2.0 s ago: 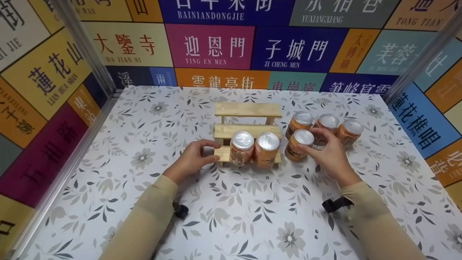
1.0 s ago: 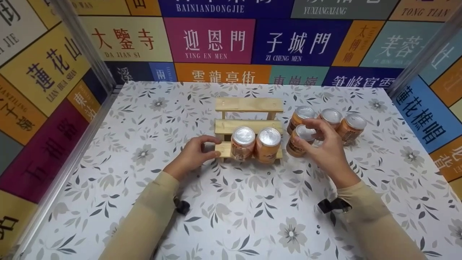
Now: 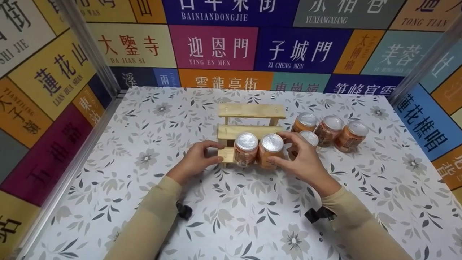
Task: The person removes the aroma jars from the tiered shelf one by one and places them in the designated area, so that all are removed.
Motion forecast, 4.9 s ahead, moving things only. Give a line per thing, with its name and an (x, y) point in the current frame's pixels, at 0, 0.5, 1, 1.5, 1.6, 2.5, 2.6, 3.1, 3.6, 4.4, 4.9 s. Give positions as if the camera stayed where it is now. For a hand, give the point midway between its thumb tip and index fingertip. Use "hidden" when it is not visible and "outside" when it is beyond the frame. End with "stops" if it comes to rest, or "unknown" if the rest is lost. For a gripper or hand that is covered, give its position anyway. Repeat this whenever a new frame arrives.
orange aroma jar with silver lid: (271, 150) (270, 150) (271, 151) (278, 150) (280, 148) (305, 139) (311, 136) (331, 137) (340, 142) (332, 150) (332, 150)
right hand: (278, 142) (275, 142) (276, 142) (283, 142) (286, 141) (312, 129) (318, 127) (339, 126) (348, 131) (340, 140) (339, 140)

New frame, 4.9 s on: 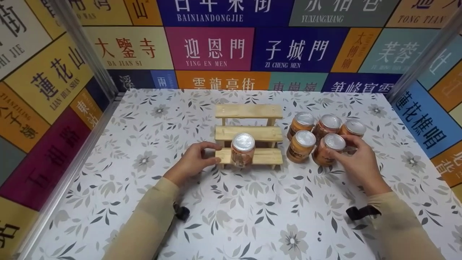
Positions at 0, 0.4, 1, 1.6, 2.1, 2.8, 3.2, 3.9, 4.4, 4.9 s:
orange patterned aroma jar with silver lid: (243, 149) (243, 149) (243, 149) (243, 149) (243, 149) (243, 149) (243, 149) (257, 152) (274, 152) (293, 149)
right hand: (337, 139) (339, 133) (310, 141) (276, 150) (258, 148) (250, 142) (247, 142) (262, 143) (279, 144) (298, 140)

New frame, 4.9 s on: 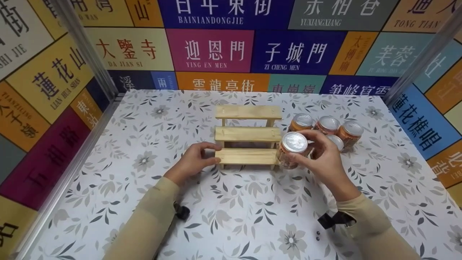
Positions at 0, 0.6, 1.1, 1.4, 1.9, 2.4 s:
orange patterned aroma jar with silver lid: (292, 149) (319, 137) (343, 135) (354, 136) (364, 138) (361, 146)
right hand: (297, 141) (327, 126) (353, 123) (364, 124) (372, 125) (369, 134)

